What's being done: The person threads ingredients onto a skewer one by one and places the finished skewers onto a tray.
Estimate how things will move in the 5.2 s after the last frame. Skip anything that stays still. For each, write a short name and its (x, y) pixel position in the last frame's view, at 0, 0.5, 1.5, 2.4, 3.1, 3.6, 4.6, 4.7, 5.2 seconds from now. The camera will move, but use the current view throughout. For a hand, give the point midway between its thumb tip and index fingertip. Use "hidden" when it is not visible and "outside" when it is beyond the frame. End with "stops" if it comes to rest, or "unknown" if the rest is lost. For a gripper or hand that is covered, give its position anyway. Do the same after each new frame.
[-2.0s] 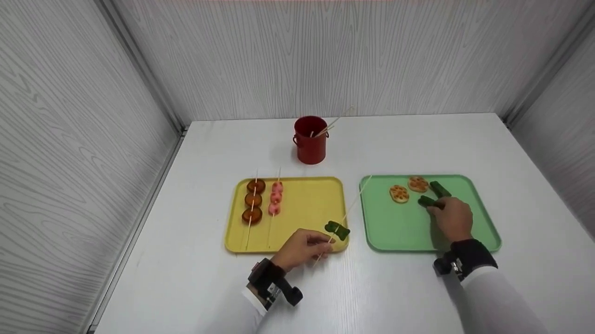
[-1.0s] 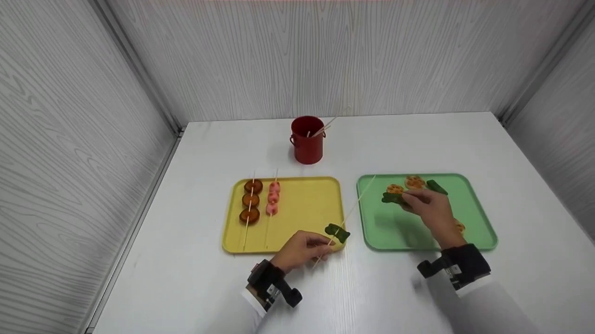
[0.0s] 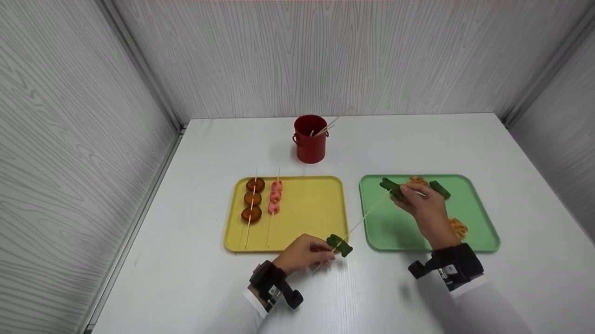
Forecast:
green vegetable piece: (391, 187) (390, 189) (384, 192) (360, 214) (349, 224) (348, 226) stops
right hand: (397, 184) (395, 185) (390, 189) (365, 211) (354, 222) (352, 221) (416, 185) (421, 183) (443, 180)

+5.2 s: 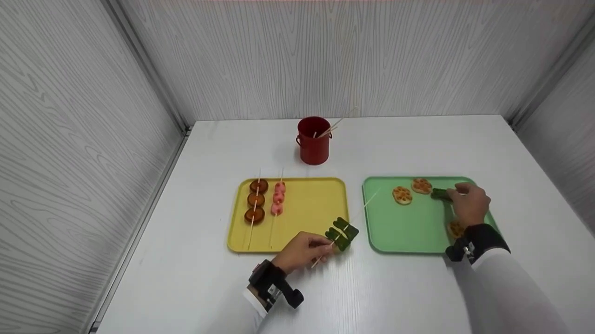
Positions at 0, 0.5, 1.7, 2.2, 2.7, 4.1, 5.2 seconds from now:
green vegetable piece: (442, 194) (445, 192) (424, 183) (400, 185) (391, 190) (385, 193) (368, 206)
right hand: (448, 182) (444, 189) (423, 184) (403, 185) (396, 188) (390, 188) (374, 201)

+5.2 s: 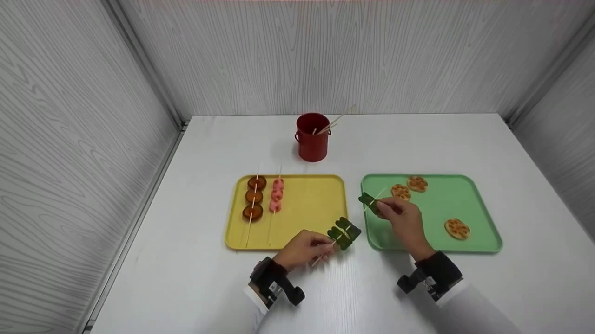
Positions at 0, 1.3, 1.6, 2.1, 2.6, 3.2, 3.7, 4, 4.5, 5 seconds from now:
bamboo skewer: (349, 228) (349, 228) (349, 227) (335, 221) (307, 208) (296, 207) stops
green vegetable piece: (339, 238) (339, 240) (339, 239) (329, 232) (306, 215) (296, 213) (298, 213) (303, 214) stops
green vegetable piece: (348, 228) (347, 229) (348, 228) (335, 221) (307, 204) (296, 203) stops
green vegetable piece: (371, 204) (355, 219) (354, 218) (343, 210) (310, 193) (296, 193) stops
left hand: (331, 244) (331, 246) (330, 245) (322, 237) (303, 220) (295, 217) (295, 219) (296, 220) (308, 196) (307, 143)
right hand: (373, 199) (358, 215) (360, 216) (368, 231) (371, 245) (371, 245) (375, 243) (375, 243) (375, 242) (371, 231)

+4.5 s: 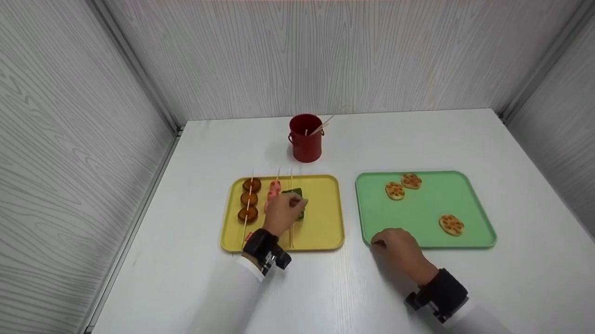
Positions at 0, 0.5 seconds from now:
left hand: (302, 197) (299, 144)

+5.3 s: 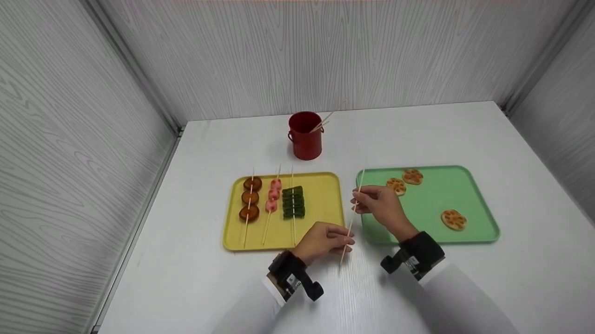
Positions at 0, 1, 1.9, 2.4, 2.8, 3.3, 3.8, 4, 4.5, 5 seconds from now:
bamboo skewer: (352, 218) (341, 223) (334, 227) (334, 227) (341, 225) (350, 222) stops
orange lotus root slice: (396, 186) (396, 186) (395, 186) (388, 186) (383, 185) (376, 164) stops
left hand: (347, 234) (339, 231) (331, 235) (332, 238) (334, 242) stops
right hand: (349, 189) (391, 172) (396, 188) (391, 182) (385, 177) (380, 159) (382, 159) stops

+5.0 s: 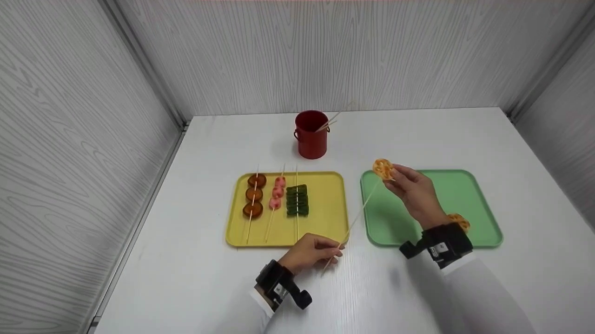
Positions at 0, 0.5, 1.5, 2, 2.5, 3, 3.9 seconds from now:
bamboo skewer: (351, 225) (352, 223) (348, 220) (341, 217) (339, 218) stops
orange lotus root slice: (383, 169) (377, 173) (363, 188) (344, 208) (341, 211) stops
left hand: (336, 246) (337, 242) (336, 239) (336, 228) (334, 231) stops
right hand: (389, 164) (381, 167) (366, 183) (347, 201) (343, 204) (344, 204) (411, 167)

